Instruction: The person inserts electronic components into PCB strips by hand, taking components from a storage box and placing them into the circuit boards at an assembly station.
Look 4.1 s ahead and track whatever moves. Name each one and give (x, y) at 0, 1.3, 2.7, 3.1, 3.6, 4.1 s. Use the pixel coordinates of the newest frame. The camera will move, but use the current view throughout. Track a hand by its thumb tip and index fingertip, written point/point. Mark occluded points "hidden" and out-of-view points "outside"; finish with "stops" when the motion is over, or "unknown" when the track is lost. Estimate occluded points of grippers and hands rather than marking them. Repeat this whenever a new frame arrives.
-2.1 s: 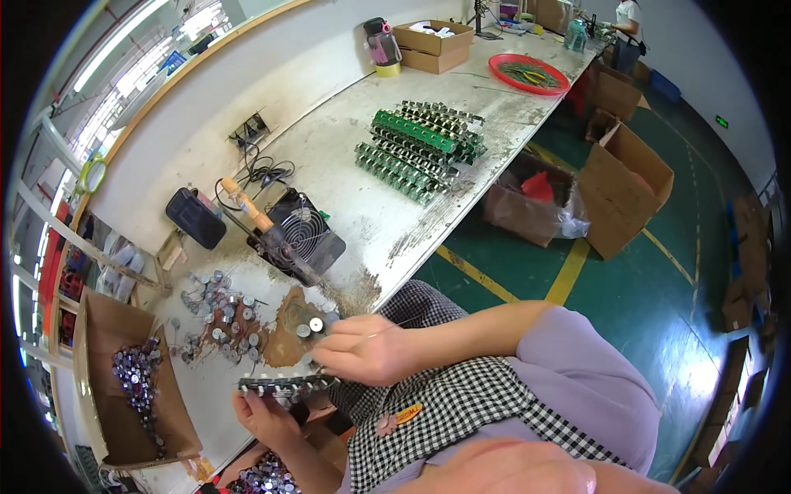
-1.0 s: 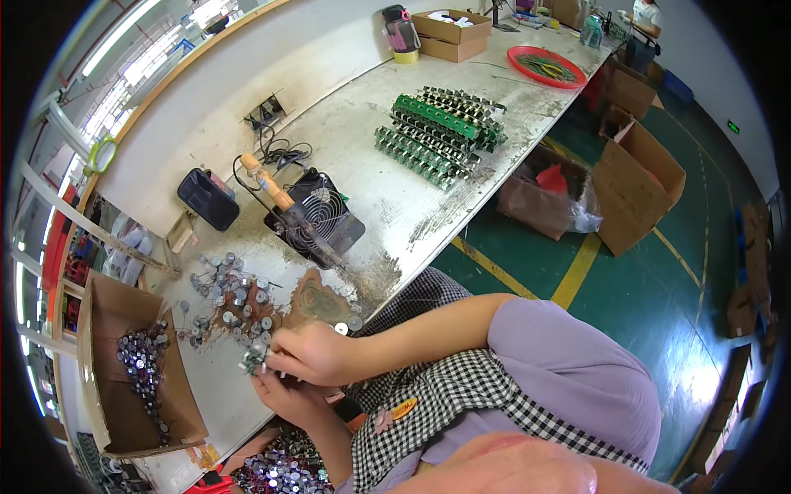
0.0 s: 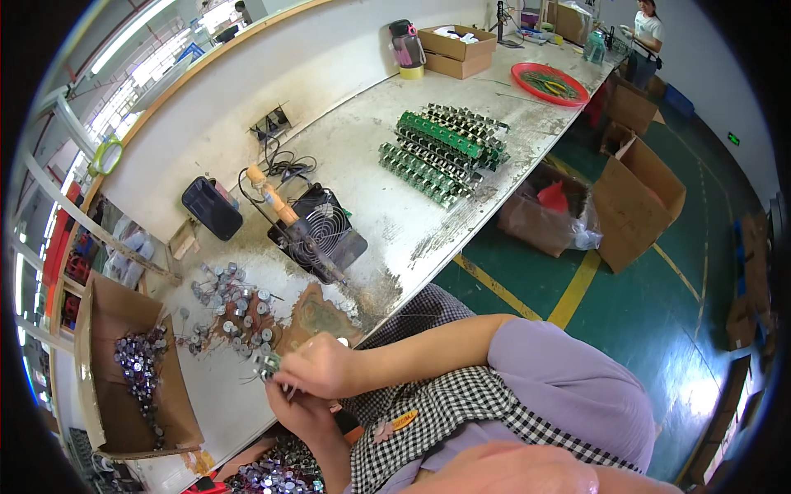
green PCB strip with wired motors attached: (269, 368) (262, 372) (300, 416) (318, 413) outside hidden
left hand: (275, 378)/(282, 368) (270, 381)/(271, 367) (294, 411)/(301, 406) (339, 422)/(331, 411) outside (299, 433)/(302, 426)
right hand: (282, 379)/(295, 370) (288, 377)/(298, 370) (318, 411)/(321, 403) (321, 398)/(325, 389) (343, 378)/(341, 372) (362, 380)/(336, 372)

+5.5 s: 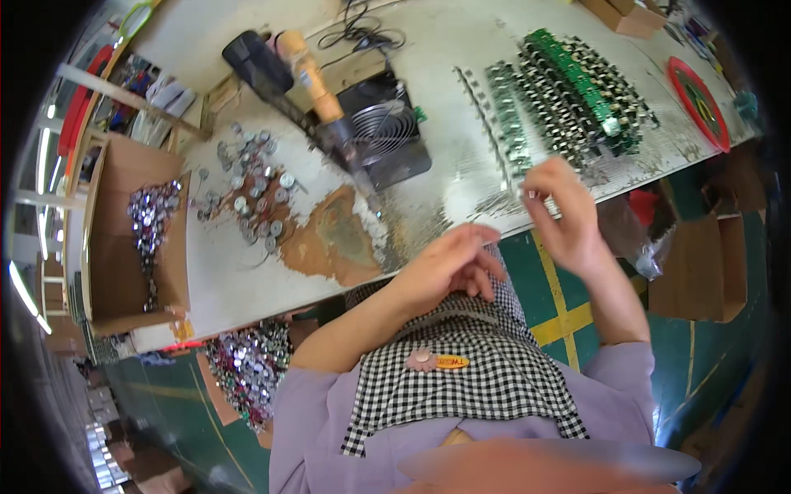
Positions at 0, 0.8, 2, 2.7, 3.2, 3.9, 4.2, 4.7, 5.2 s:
long green PCB strip: (484, 126) (445, 205) (472, 144) (450, 150) (451, 153) (452, 146) (455, 155) (450, 154) (449, 167)
thin solder wire: hidden hidden hidden (449, 239) (449, 239) (420, 227) (415, 241) (410, 234) hidden
left hand: (476, 235)/(492, 249) (339, 265)/(335, 255) (297, 249)/(305, 250) (370, 236)/(374, 238) (372, 231)/(373, 232) (383, 219)/(380, 223) (382, 227)/(380, 231) (381, 220)/(378, 226) (392, 229)/(384, 231)
right hand: (528, 199)/(525, 189) (458, 255)/(459, 259) (441, 220)/(445, 224) (422, 238)/(428, 236) (423, 238)/(431, 239) (418, 231)/(426, 232) (418, 240)/(426, 242) (415, 235)/(421, 237) (424, 235)/(429, 233)

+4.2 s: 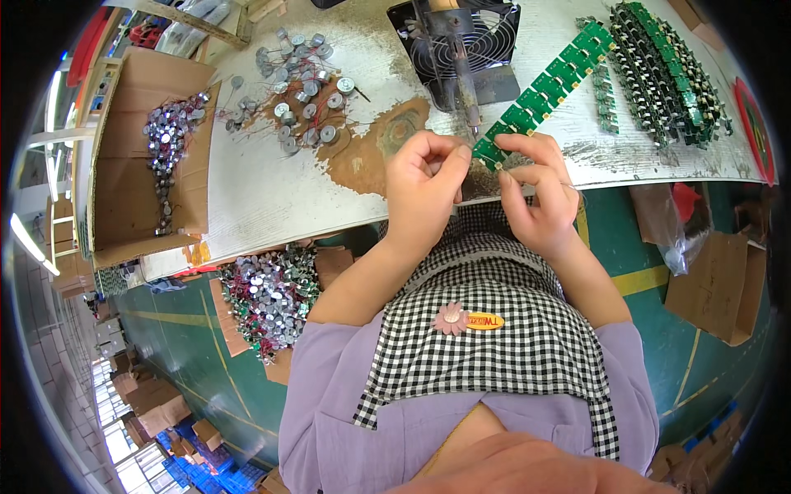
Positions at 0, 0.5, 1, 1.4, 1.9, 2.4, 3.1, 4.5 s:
long green PCB strip: (546, 93) (540, 91) (533, 104) (536, 120) (527, 122) (534, 109) (535, 104) (528, 85)
small round silver motor with wires: (345, 85) (345, 85) (345, 85) (345, 85) (345, 85) (315, 82) (444, 193) hidden
thin solder wire: (502, 170) (497, 161) hidden hidden hidden hidden (500, 165) (494, 150)
left hand: (466, 148)/(460, 153) (463, 141)/(457, 147) (471, 153)/(462, 154) (360, 111)/(344, 100) (334, 96)/(326, 103) (279, 75)/(273, 60) (446, 161)/(442, 161) (460, 138)/(453, 143)
right hand: (504, 170)/(516, 173) (501, 164)/(511, 167) (512, 166)/(519, 165) (537, 148)/(535, 154) (527, 150)/(527, 159) (514, 152)/(520, 157) (509, 165)/(518, 169) (501, 154)/(510, 154)

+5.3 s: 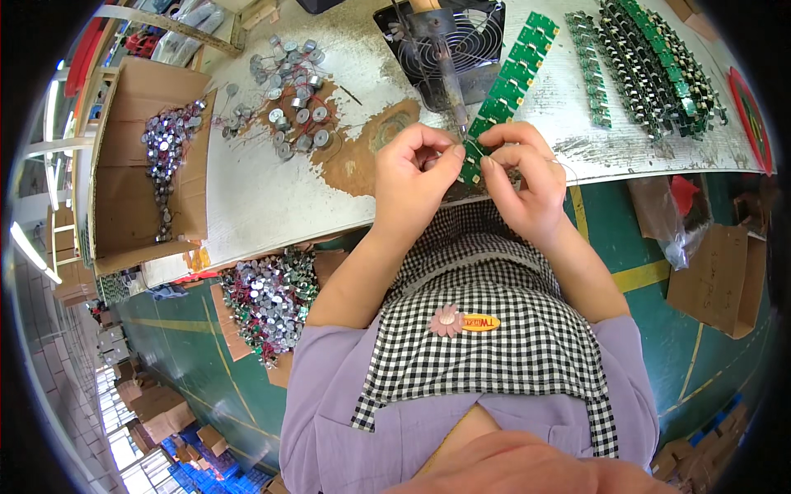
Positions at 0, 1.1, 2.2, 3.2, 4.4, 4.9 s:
long green PCB strip: (508, 94) (519, 121) (506, 110) (499, 107) (494, 99) (507, 129)
left hand: (459, 152)/(453, 149) (458, 157)/(449, 148) (416, 159)/(417, 160) (454, 150)/(453, 149) (455, 144)/(451, 145) (469, 168)/(462, 159)
right hand: (487, 159)/(495, 161) (519, 145)/(521, 149) (497, 151)/(503, 151) (491, 164)/(497, 162) (483, 156)/(490, 156) (515, 144)/(517, 145)

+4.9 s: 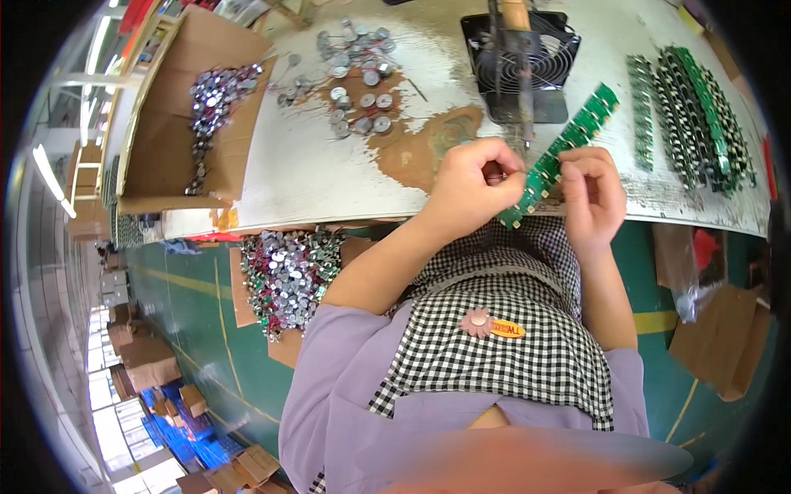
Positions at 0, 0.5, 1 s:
left hand: (521, 181)/(516, 171) (331, 84)/(328, 79) (350, 68)/(347, 65)

